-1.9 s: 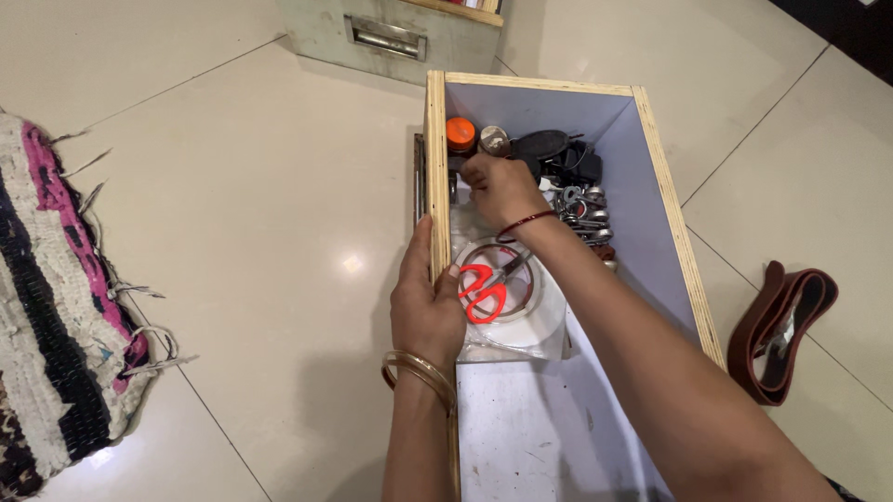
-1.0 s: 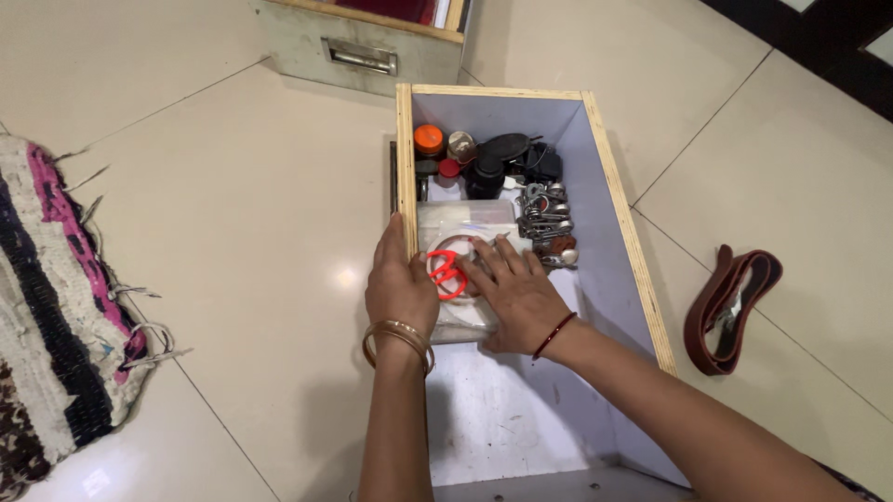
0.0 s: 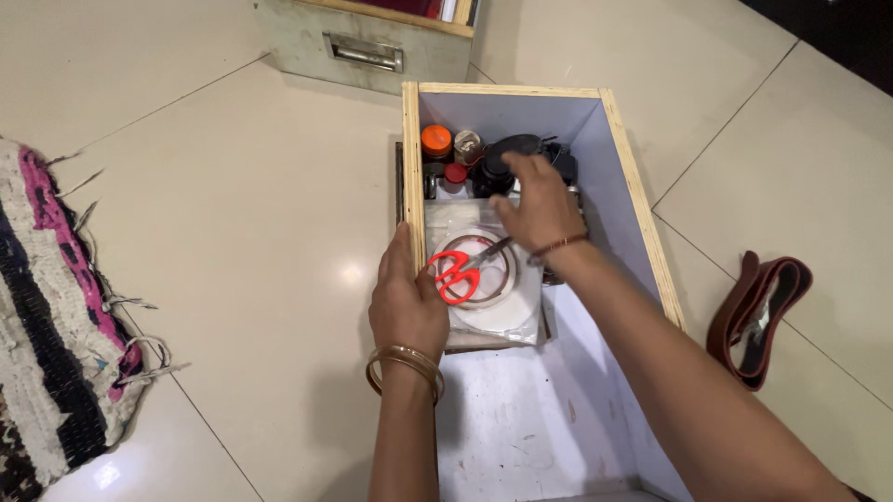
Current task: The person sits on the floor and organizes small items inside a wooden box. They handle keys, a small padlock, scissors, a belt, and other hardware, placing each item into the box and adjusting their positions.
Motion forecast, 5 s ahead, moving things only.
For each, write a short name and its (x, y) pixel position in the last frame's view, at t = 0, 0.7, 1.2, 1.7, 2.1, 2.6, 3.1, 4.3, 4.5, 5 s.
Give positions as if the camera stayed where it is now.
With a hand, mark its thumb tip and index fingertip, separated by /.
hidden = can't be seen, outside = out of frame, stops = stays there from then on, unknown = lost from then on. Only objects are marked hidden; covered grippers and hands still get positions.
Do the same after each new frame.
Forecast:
orange-handled scissors: (463, 271) (463, 271) (463, 271) (463, 271) (463, 271) (463, 271) (463, 271) (463, 271) (461, 266) (468, 222)
right hand: (492, 203)/(504, 157) (471, 190)/(475, 158) (435, 181)/(430, 157) (430, 175)/(431, 155) (435, 167)/(429, 149) (450, 159)/(441, 151) (445, 157)/(438, 154) (513, 231)/(493, 215) (511, 243)/(499, 230) (523, 225)/(523, 213)

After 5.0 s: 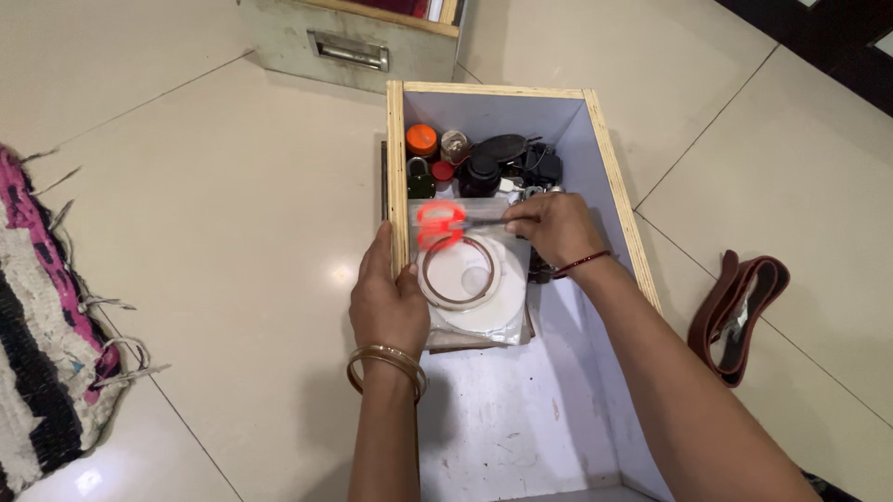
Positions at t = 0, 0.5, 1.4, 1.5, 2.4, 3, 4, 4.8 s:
orange-handled scissors: (455, 223) (443, 198) (443, 205) (443, 207) (439, 198) stops
brown leather belt: (738, 315) (738, 315) (738, 315) (738, 315) (738, 315) (738, 315) (738, 315) (755, 305)
left hand: (406, 266)/(384, 224) (407, 269)/(384, 224) (409, 268)/(386, 223) (409, 269)/(386, 224) (404, 267)/(384, 229) (442, 299)/(406, 252) (702, 359)/(681, 301) (705, 357)/(691, 327)
right hand: (510, 227)/(510, 214) (491, 210)/(492, 197) (492, 207)/(482, 201) (495, 202)/(484, 199) (531, 155)/(521, 138) (723, 321)/(711, 289) (824, 297)/(814, 283) (692, 338)/(702, 318)

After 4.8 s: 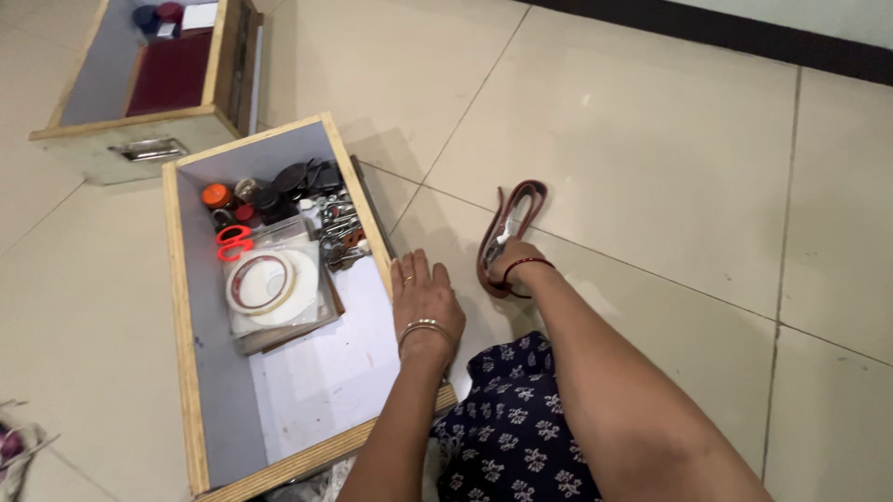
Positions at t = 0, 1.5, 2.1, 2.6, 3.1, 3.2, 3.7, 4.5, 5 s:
brown leather belt: (512, 233) (468, 238) (394, 229) (258, 298) (265, 334) (260, 329) (300, 373) (332, 396) (344, 421)
left hand: (443, 290)/(435, 270) (442, 299)/(439, 270) (390, 270)/(390, 247) (265, 370)/(275, 336) (305, 351)/(292, 342) (307, 355)/(288, 339) (245, 391)/(208, 332) (280, 435)/(287, 399) (285, 436)/(290, 420)
right hand: (491, 277)/(509, 257) (460, 253)/(477, 249) (418, 236)/(392, 242) (304, 360)/(300, 287) (292, 399)/(283, 317) (306, 405)/(292, 320) (335, 389)/(316, 353) (387, 401)/(357, 365) (396, 388)/(387, 382)

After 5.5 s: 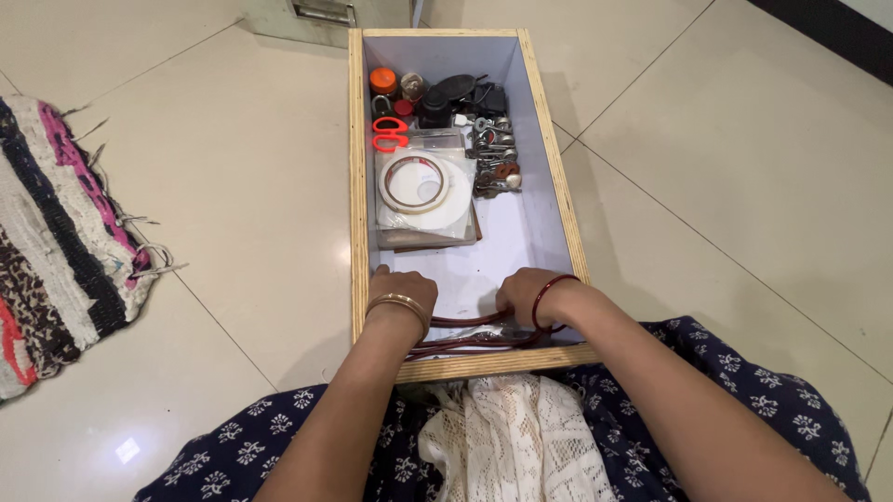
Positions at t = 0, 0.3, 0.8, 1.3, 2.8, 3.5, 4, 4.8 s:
stack of plastic pouches with tape rolls: (424, 191) (424, 191) (427, 190) (433, 193) (427, 181) (431, 190) (431, 219) (437, 236)
left hand: (411, 314)/(416, 309) (411, 313)/(417, 312) (430, 226)/(394, 204) (437, 238)/(399, 217) (428, 244)/(396, 219) (418, 223)/(415, 205) (375, 213)/(343, 162) (378, 216)/(346, 167)
right hand: (530, 311)/(505, 310) (525, 312)/(504, 314) (493, 237)/(503, 213) (482, 238)/(481, 216) (466, 210)/(461, 193) (457, 216)/(458, 187) (460, 241)/(474, 212) (466, 249)/(473, 223)

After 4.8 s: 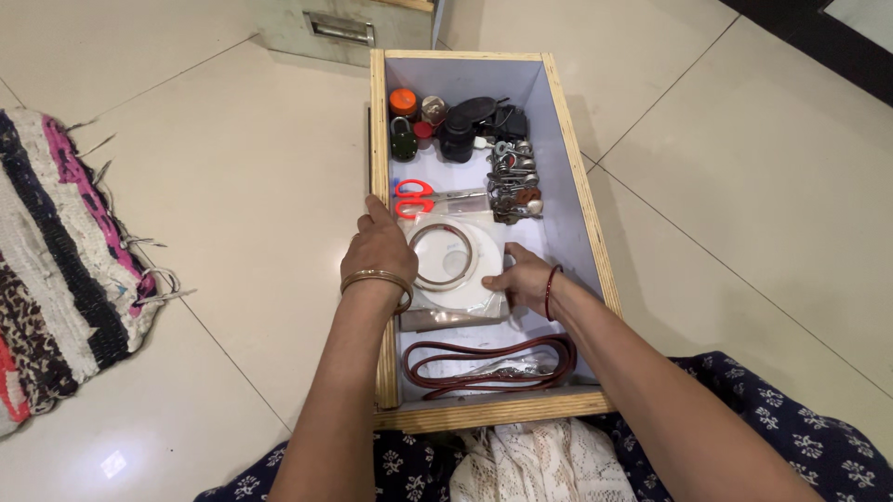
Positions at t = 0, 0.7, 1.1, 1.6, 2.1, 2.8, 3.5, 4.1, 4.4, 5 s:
orange-handled scissors: (426, 198) (426, 198) (426, 198) (426, 198) (426, 198) (426, 198) (426, 198) (426, 198) (426, 198) (427, 161)
right hand: (484, 281)/(490, 252) (497, 284)/(497, 257) (480, 284)/(490, 261) (479, 284)/(490, 261) (479, 286)/(488, 271) (478, 285)/(494, 258) (481, 279)/(495, 248) (472, 273)/(493, 229) (486, 229)/(490, 201) (469, 181)/(468, 179)

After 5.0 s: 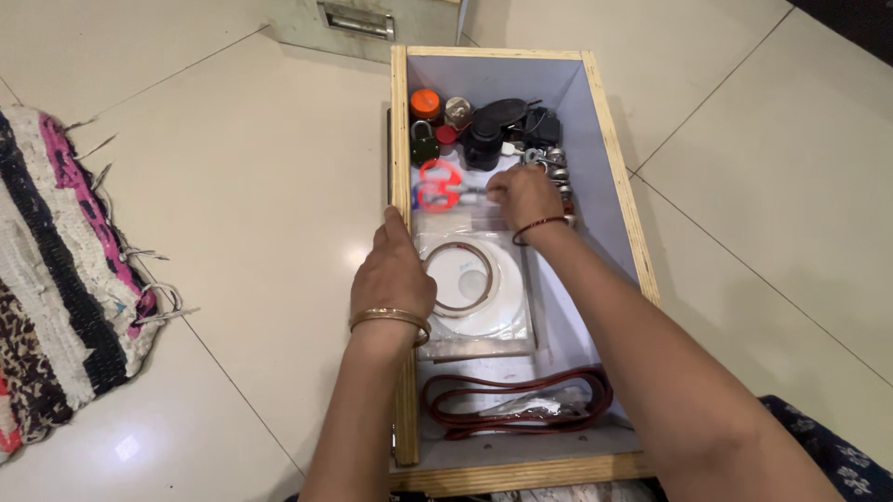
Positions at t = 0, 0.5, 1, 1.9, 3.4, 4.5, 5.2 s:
stack of plastic pouches with tape rolls: (472, 287) (472, 287) (472, 287) (463, 273) (464, 257) stops
right hand: (492, 192)/(490, 189) (478, 189)/(474, 177) (456, 182)/(450, 170) (497, 346)/(474, 275) (483, 323)/(456, 282) (484, 293)/(504, 238) (513, 284)/(517, 267)

